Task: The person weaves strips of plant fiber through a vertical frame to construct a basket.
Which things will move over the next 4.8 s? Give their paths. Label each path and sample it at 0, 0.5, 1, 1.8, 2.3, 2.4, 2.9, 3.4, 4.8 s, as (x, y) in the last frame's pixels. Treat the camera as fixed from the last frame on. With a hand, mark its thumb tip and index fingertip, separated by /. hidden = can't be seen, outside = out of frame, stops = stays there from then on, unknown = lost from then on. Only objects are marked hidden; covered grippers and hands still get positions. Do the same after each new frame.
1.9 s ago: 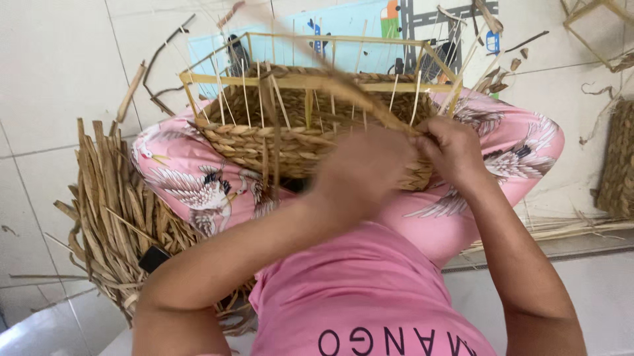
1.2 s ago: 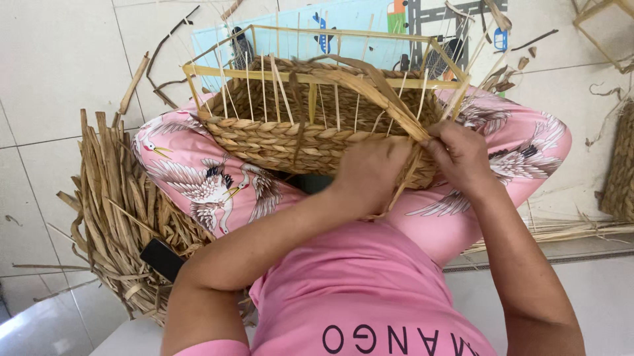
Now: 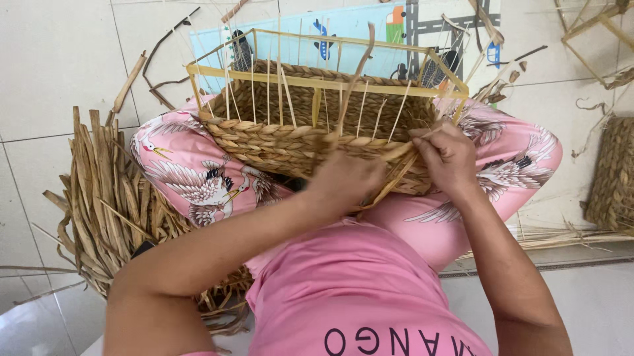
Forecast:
dried fiber weaving strands: (381, 163) (394, 171) (398, 142) (383, 119) (376, 146) (382, 150) (378, 156) (340, 150) (323, 118)
left hand: (359, 177)/(379, 158) (377, 188)/(364, 161) (370, 138)/(373, 136) (398, 156)/(393, 160) (369, 142)/(373, 136) (374, 151)/(376, 143) (389, 166)/(383, 151) (363, 141)/(369, 131) (364, 142)/(366, 135)
right hand: (416, 140)/(412, 133) (423, 128)/(419, 121) (425, 132)/(432, 125) (406, 142)/(410, 134) (403, 131)/(401, 126) (405, 129)/(403, 123) (404, 127)/(401, 122) (386, 140)/(388, 130) (388, 127)/(389, 124)

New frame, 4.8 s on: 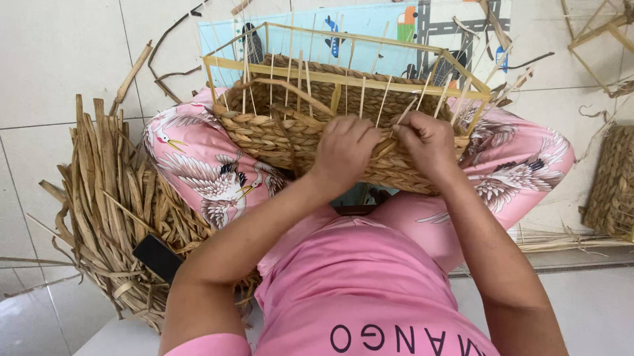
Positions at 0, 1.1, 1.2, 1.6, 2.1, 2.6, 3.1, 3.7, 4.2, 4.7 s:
woven basket with frame: (343, 111) (348, 113) (345, 110) (341, 112) (334, 110) (336, 109) (350, 107) (356, 110) (362, 109) (364, 109)
dried fiber weaving strands: (332, 117) (348, 120) (334, 114) (326, 126) (360, 140) (362, 161) (351, 163) (370, 166) (381, 156) (377, 160)
left hand: (373, 142)/(375, 135) (326, 120)/(330, 110) (353, 144)/(359, 130) (356, 148)/(358, 135) (372, 127)/(375, 124) (365, 139)/(363, 131) (282, 112)/(272, 95) (280, 136)/(249, 109) (151, 161)/(151, 158) (179, 154)/(174, 152)
right hand: (396, 127)/(397, 125) (377, 132)/(382, 127) (377, 131)/(384, 126) (383, 131)/(389, 129) (382, 139)/(388, 133) (373, 132)/(374, 128) (388, 116)/(386, 114) (413, 119)/(416, 119) (420, 114)/(420, 114) (419, 116)/(420, 115)

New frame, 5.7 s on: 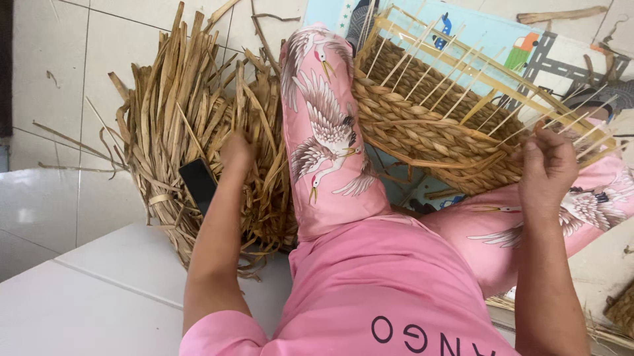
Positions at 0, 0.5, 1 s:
dried plant fiber strip: (239, 129) (192, 64) (448, 155)
left hand: (257, 145)/(246, 143) (222, 100)/(225, 93) (413, 155)/(421, 146)
right hand: (532, 144)/(537, 137) (507, 142)/(507, 141) (510, 157)/(508, 149)

